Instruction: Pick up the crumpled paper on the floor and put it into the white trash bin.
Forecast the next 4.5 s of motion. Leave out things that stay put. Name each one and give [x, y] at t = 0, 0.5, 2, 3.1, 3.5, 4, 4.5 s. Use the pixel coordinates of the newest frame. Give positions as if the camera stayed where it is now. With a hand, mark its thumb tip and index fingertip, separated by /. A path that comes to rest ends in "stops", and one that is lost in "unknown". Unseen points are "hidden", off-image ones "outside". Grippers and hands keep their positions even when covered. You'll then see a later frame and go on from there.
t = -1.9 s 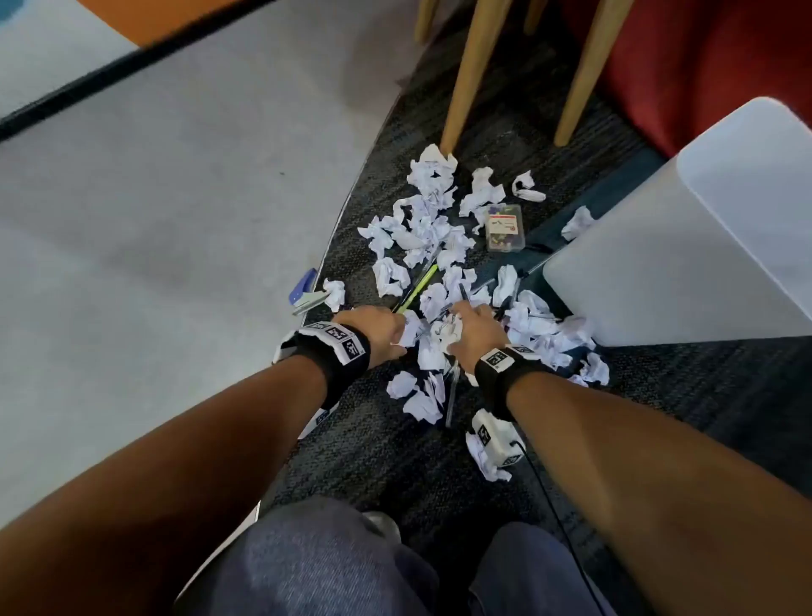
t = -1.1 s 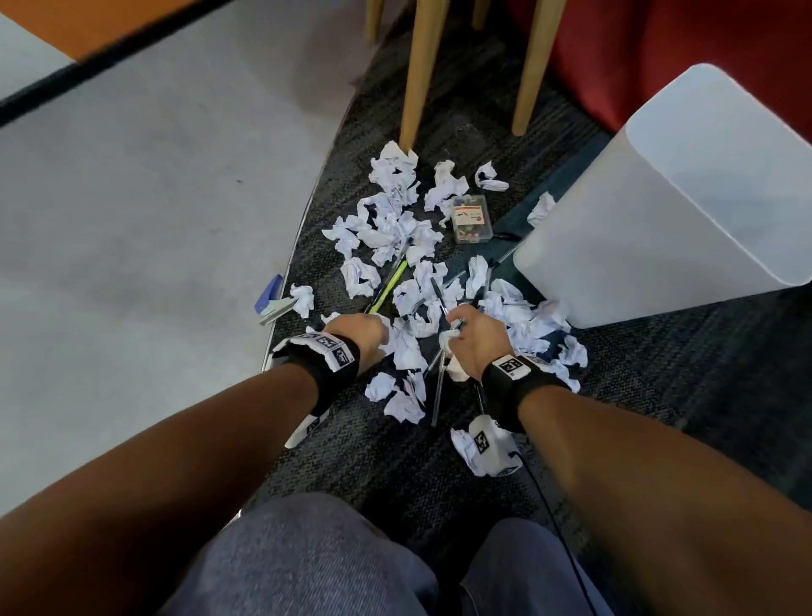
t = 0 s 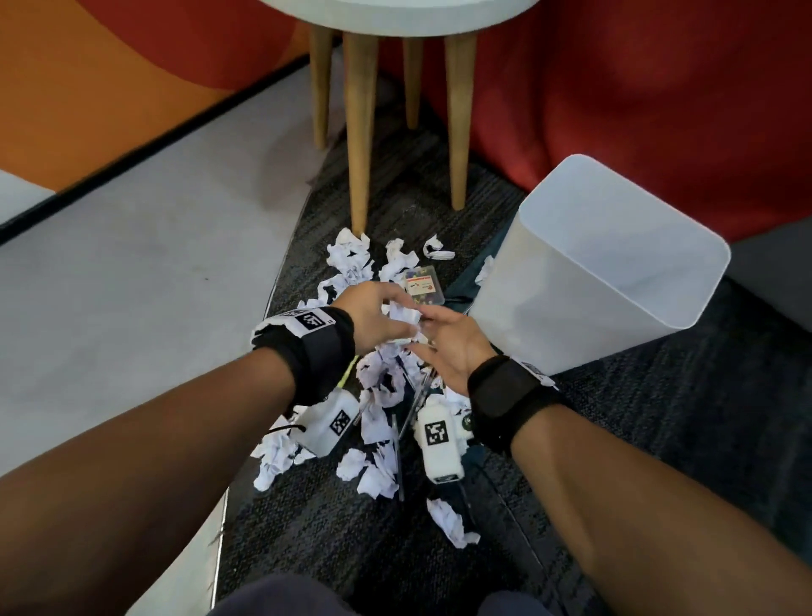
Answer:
crumpled white paper ball: [403, 316] [517, 177] hidden hidden hidden hidden hidden
crumpled white paper ball: [425, 335] [516, 275] hidden hidden hidden hidden hidden
crumpled white paper ball: [452, 523] [452, 523] [452, 523] [443, 525] [438, 489] [444, 404] [546, 288]
crumpled white paper ball: [377, 480] [377, 480] [377, 480] [380, 486] [387, 489] [404, 409] [494, 232]
left hand: [418, 329]/[415, 308] [519, 204]/[544, 161] [525, 299]/[524, 289] [357, 497]/[391, 471] [375, 486]/[393, 465] [409, 413]/[402, 397] [501, 245]/[511, 219]
right hand: [425, 328]/[408, 312] [516, 279]/[510, 266] [563, 319]/[544, 318] [445, 516]/[462, 510] [442, 489]/[452, 477] [456, 404]/[449, 390] [567, 285]/[545, 262]

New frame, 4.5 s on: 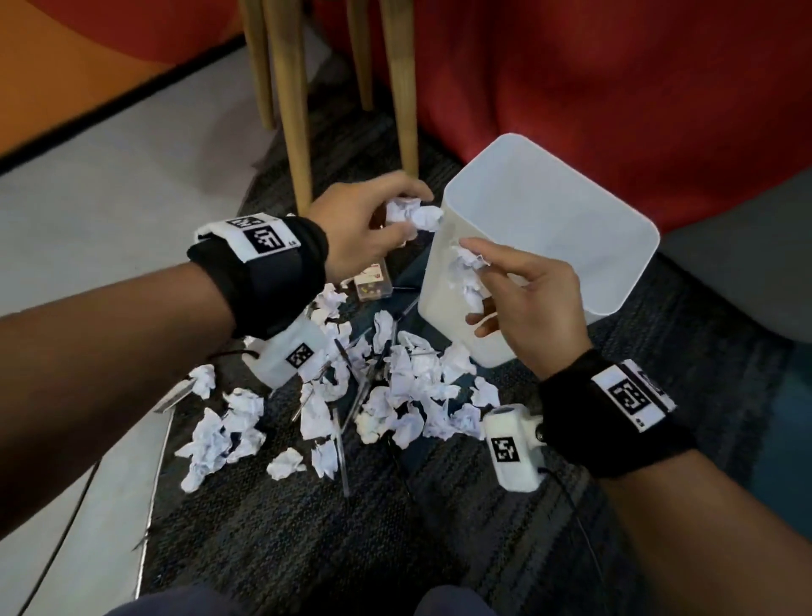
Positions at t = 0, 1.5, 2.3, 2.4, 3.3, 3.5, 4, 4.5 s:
crumpled white paper ball: [414, 213] [515, 215] hidden hidden hidden hidden hidden hidden
crumpled white paper ball: [467, 420] [467, 420] [467, 420] [467, 420] [484, 421] [494, 411] [496, 378] [545, 276]
crumpled white paper ball: [438, 420] [438, 420] [438, 420] [438, 420] [445, 434] [447, 437] [452, 384] [450, 283]
left hand: [417, 227]/[428, 199] [477, 218]/[517, 187] [492, 345]/[481, 339] [482, 360]/[468, 355] [450, 448]/[456, 414] [431, 443]/[439, 426] [455, 402]/[451, 367] [460, 302]/[453, 279]
right hand: [486, 270]/[462, 245] [543, 240]/[529, 221] [523, 393]/[504, 395] [517, 404]/[500, 406] [493, 428]/[496, 414] [505, 420]/[507, 415] [512, 389]/[511, 382] [562, 295]/[571, 275]

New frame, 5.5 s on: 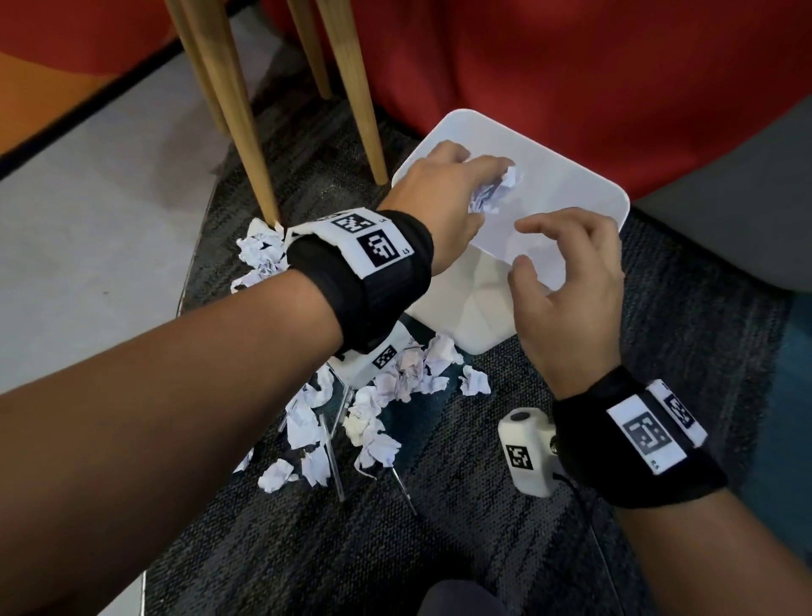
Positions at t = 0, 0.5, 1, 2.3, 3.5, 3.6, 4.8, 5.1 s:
crumpled white paper ball: [475, 380] [475, 380] [469, 378] [425, 318] [526, 237] hidden hidden hidden
crumpled white paper ball: [378, 450] [378, 450] [378, 450] [369, 262] [472, 182] [474, 183] hidden hidden
left hand: [477, 213]/[507, 162] [483, 256]/[474, 242] [411, 396]/[393, 397] [360, 261]/[367, 243] [442, 182]/[480, 155] [437, 187]/[480, 161] [327, 395]/[327, 398] [311, 449]/[323, 434]
right hand: [524, 258]/[518, 225] [476, 346]/[456, 349] [458, 413]/[455, 383] [427, 318]/[422, 296] [507, 228]/[500, 207] [502, 232]/[490, 219] [364, 434]/[349, 417] [365, 434]/[350, 417]

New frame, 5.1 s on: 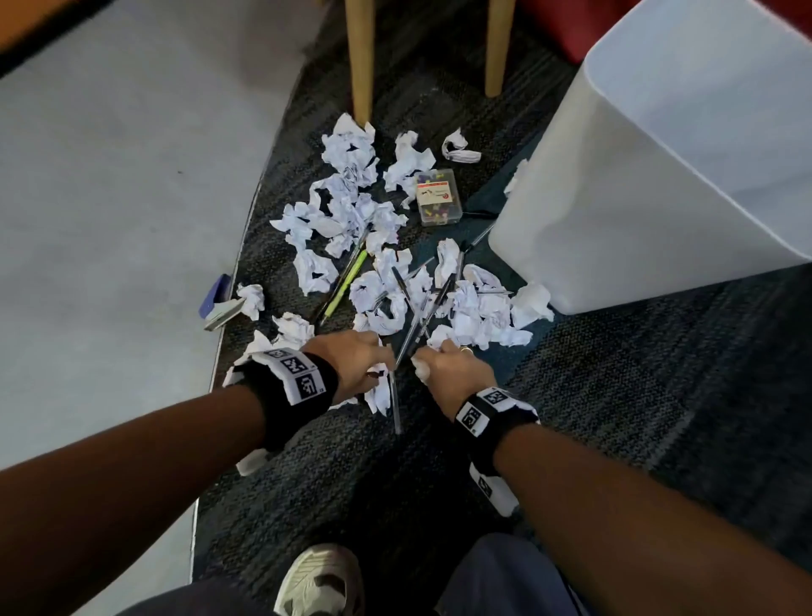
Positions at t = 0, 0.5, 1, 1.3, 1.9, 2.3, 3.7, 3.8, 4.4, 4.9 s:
crumpled off-white paper ball: [424, 366] [454, 339] [553, 219] outside hidden hidden hidden hidden hidden hidden
crumpled white paper ball: [378, 394] [377, 399] [461, 284] [602, 142] [736, 59] [699, 133] hidden hidden hidden hidden
crumpled white paper ball: [340, 395] [340, 395] [340, 395] [340, 395] [340, 395] [340, 395] [340, 394] [338, 397] [362, 358] [424, 237]
crumpled white paper ball: hidden hidden [459, 334] [459, 334] [459, 334] [459, 334] [456, 340] [458, 342] [471, 297] [557, 217]
left hand: [383, 378]/[395, 365] [361, 393]/[383, 386] [453, 276]/[451, 270] [589, 123]/[589, 118] [676, 59]/[734, 28] [644, 81]/[736, 24] [338, 410]/[350, 382] [332, 413]/[349, 385] [354, 363]/[372, 334] [425, 253]/[451, 212]
right hand: [434, 374]/[418, 353] [448, 337]/[445, 330] [557, 210]/[561, 201] [771, 81]/[794, 53] [709, 134]/[744, 88] [751, 131]/[774, 86] [472, 355]/[459, 326] [474, 357]/[466, 330] [463, 310]/[482, 282] [539, 230]/[561, 189]

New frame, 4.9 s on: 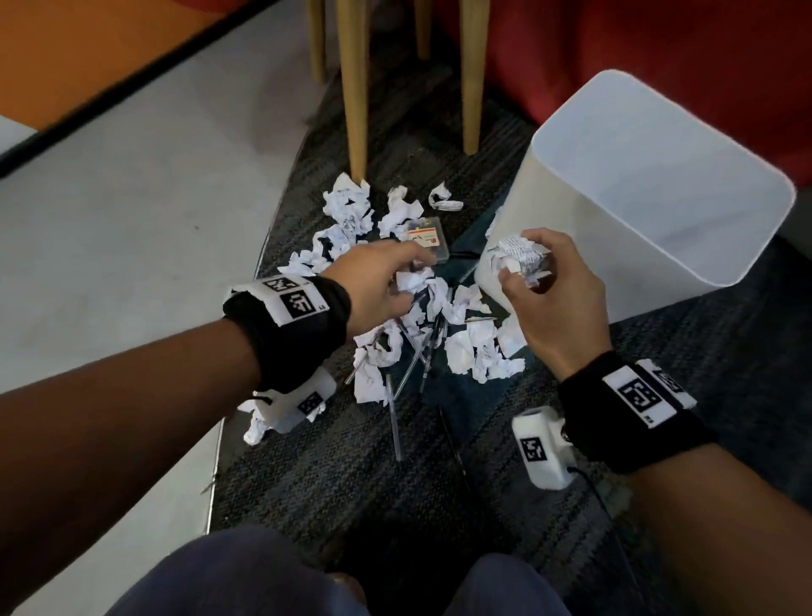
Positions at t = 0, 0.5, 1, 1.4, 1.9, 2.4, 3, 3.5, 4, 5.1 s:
crumpled white paper ball: [412, 279] [607, 160] [643, 150] hidden hidden hidden hidden hidden hidden hidden
crumpled white paper ball: [520, 259] [680, 186] hidden hidden hidden hidden hidden hidden hidden hidden
crumpled white paper ball: [511, 335] [511, 335] [511, 335] [511, 335] [514, 335] [512, 332] [512, 364] [530, 364] [525, 338] hidden
crumpled white paper ball: hidden hidden hidden hidden hidden [492, 362] [503, 390] [481, 369] [496, 367] [598, 173]
left hand: [415, 292]/[434, 258] [582, 185]/[593, 144] [607, 164]/[643, 132] [592, 192]/[627, 155] [552, 287]/[533, 284] [475, 368]/[491, 339] [484, 385]/[492, 369] [491, 411]/[506, 395] [486, 385]/[500, 354] [589, 196]/[630, 134]
right hand: [507, 270]/[522, 237] [666, 202]/[688, 150] [700, 224]/[708, 170] [600, 303]/[581, 300] [532, 351]/[520, 343] [515, 367]/[505, 319] [512, 368]/[529, 359] [539, 367]/[558, 367] [522, 348]/[545, 335] [633, 178]/[676, 137]

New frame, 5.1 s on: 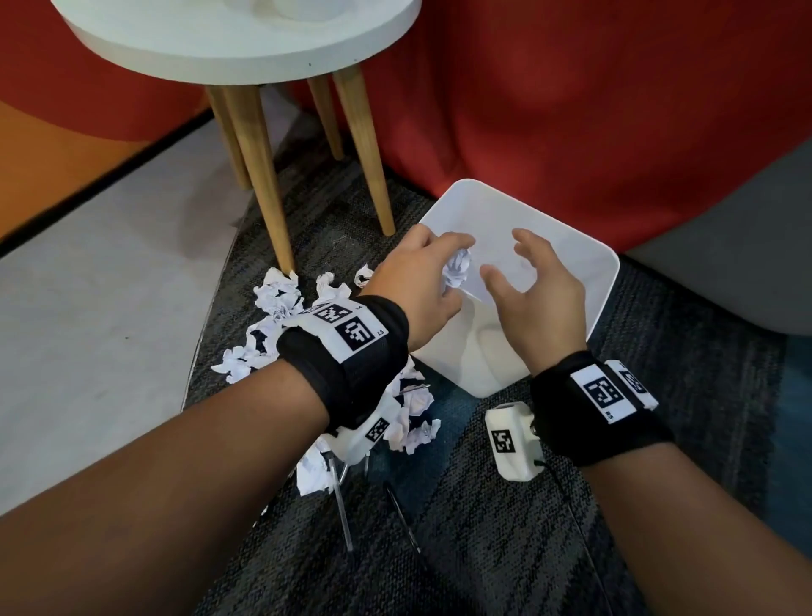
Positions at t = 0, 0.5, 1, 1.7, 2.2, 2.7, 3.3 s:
crumpled white paper ball: [422, 434] [422, 434] [422, 434] [432, 426] [423, 396] [462, 258] hidden
crumpled white paper ball: [397, 431] [397, 431] [397, 431] [401, 422] [406, 433] [417, 369] [454, 267]
left hand: [452, 287]/[473, 235] [480, 275]/[484, 251] [414, 366]/[395, 386] [393, 454]/[405, 439] [411, 442]/[409, 421] [436, 381]/[425, 355] [480, 276]/[463, 254]
right hand: [489, 266]/[515, 230] [511, 288]/[499, 266] [436, 429]/[421, 432] [443, 441]/[435, 439] [420, 397]/[427, 392] [471, 268]/[485, 243] [497, 260]/[500, 250]

